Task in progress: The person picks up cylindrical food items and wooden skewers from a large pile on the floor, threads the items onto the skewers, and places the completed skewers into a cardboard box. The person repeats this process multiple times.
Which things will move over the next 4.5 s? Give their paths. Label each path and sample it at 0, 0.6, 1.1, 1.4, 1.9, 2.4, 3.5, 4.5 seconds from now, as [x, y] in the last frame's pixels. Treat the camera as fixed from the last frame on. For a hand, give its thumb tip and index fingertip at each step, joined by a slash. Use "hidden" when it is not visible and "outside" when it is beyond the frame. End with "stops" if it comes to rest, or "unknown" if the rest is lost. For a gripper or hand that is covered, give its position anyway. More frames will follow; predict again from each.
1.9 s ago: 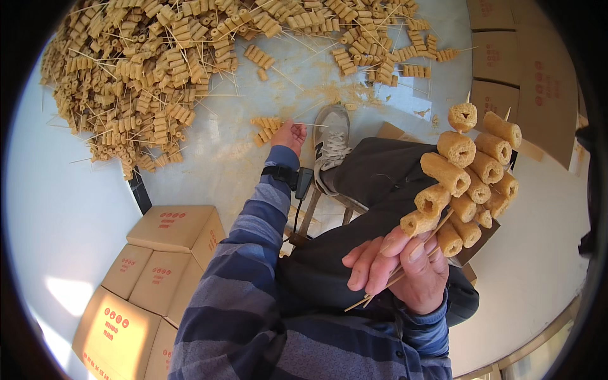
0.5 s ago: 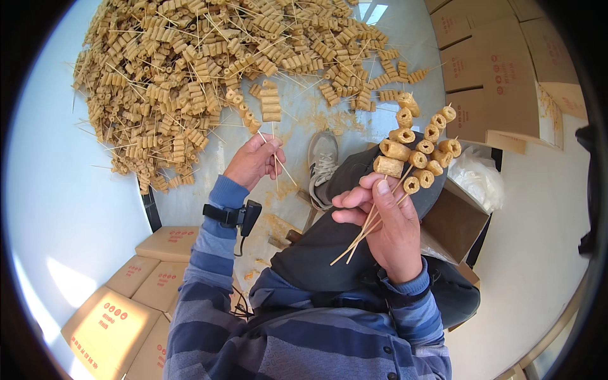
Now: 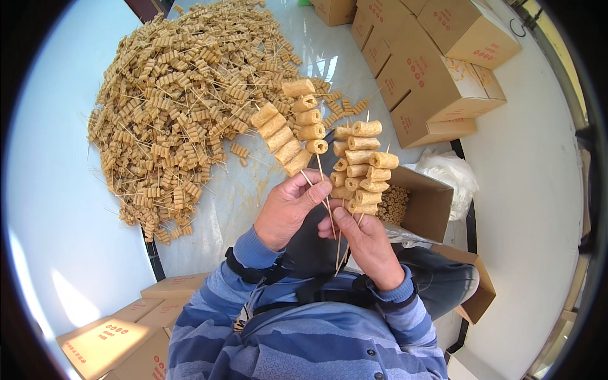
bunch of three food-roll skewers: [361, 169] [392, 199] [398, 202] [392, 197] [387, 208] [402, 209] [410, 209] [376, 211]
bunch of two food-roll skewers: [293, 128] [332, 161] [318, 176] [352, 204] [360, 211] [346, 216] [347, 204] [366, 215]
left hand: [324, 185]/[328, 184] [285, 138]/[328, 119] [285, 137]/[323, 147] [335, 170]/[359, 165] [343, 183]/[364, 159] [321, 181]/[361, 182] [309, 181]/[364, 174] [338, 202]/[386, 185]
right hand: [341, 210]/[325, 210] [369, 237]/[351, 242] [380, 236]/[358, 236] [377, 233]/[360, 231] [370, 240]/[362, 262] [380, 241]/[356, 242] [394, 231]/[386, 229] [370, 237]/[377, 229]

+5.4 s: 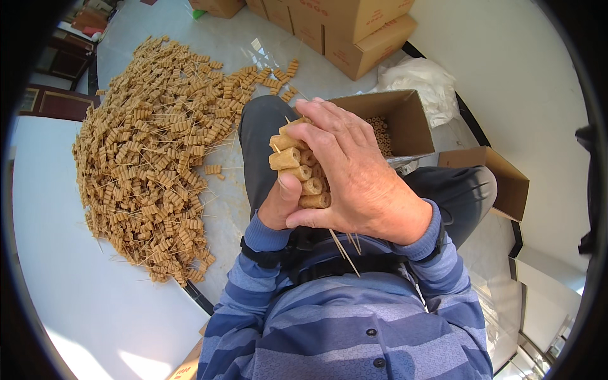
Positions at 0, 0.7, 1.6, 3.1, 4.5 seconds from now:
bunch of three food-roll skewers: [308, 161] [314, 151] [361, 105] hidden hidden
bunch of two food-roll skewers: [296, 165] [306, 160] [363, 107] hidden hidden
left hand: [277, 177]/[320, 121] [277, 152]/[326, 125] [366, 132]/[348, 79] [344, 149]/[349, 120] [342, 148]/[342, 130]
right hand: [301, 215]/[298, 129] [307, 200]/[315, 139] [352, 182]/[357, 160] [354, 188]/[355, 178] [352, 183]/[351, 177]

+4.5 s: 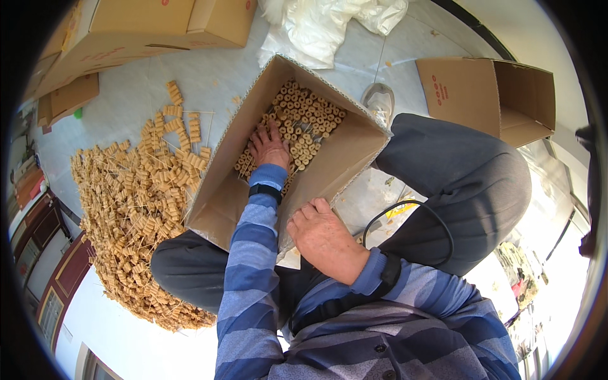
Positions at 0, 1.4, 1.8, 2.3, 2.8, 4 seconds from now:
left hand: [285, 139]/[270, 119] [275, 117]/[271, 113] [293, 143]/[283, 147] [286, 144]/[280, 144] [281, 161]/[279, 157] [291, 156]/[289, 156]
right hand: [303, 236]/[299, 223] [303, 234]/[301, 224] [303, 233]/[300, 224] [303, 233]/[302, 224] [312, 143]/[307, 131] [307, 155]/[301, 155]

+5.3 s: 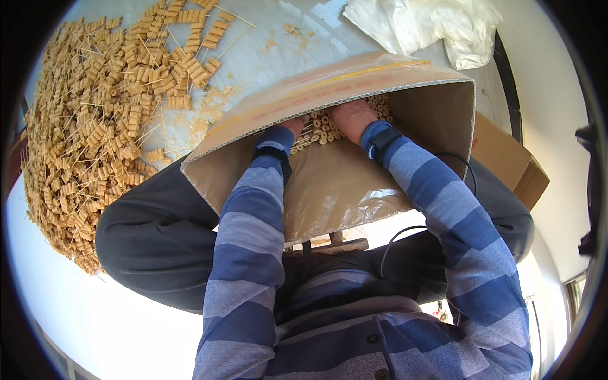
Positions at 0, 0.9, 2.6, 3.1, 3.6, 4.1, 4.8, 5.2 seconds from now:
left hand: [307, 116]/[299, 119] [305, 119]/[297, 122] [310, 115]/[301, 116] [302, 112]/[295, 109] [315, 103]/[309, 89] [316, 104]/[313, 90] [169, 231]/[170, 224] [210, 210]/[213, 205]
right hand: [338, 114]/[335, 109] [347, 112]/[344, 104] [334, 116]/[345, 110] [365, 107]/[374, 101] [418, 241]/[430, 232] [397, 221]/[406, 211] [357, 177]/[361, 169] [364, 168]/[365, 157]

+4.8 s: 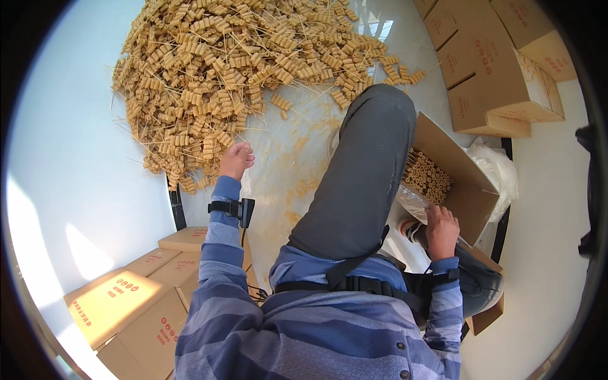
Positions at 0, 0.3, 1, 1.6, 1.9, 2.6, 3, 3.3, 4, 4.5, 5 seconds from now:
left hand: [249, 147]/[251, 145] [264, 176]/[266, 176] [236, 176]/[237, 174] [151, 156]/[136, 157] [161, 156]/[143, 150] [181, 141]/[173, 136] [211, 142]/[197, 139] [192, 156]/[195, 158] [189, 149]/[190, 162] [241, 147]/[236, 150] [244, 164]/[250, 169]
right hand: [430, 213]/[432, 211] [436, 210]/[437, 207] [441, 205]/[441, 199] [449, 200]/[452, 199] [449, 197]/[453, 197] [443, 202]/[445, 199] [444, 200]/[446, 197] [447, 201]/[449, 197] stops

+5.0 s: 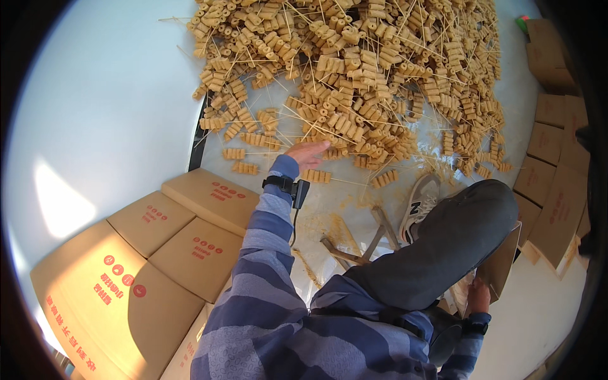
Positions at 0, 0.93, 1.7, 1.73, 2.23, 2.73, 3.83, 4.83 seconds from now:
left hand: [323, 143]/[318, 145] [280, 126]/[276, 125] [230, 136]/[235, 132] [235, 136]/[242, 132] [229, 154]/[229, 155] [310, 160]/[315, 161] [247, 136]/[251, 138] [375, 168]/[372, 168]

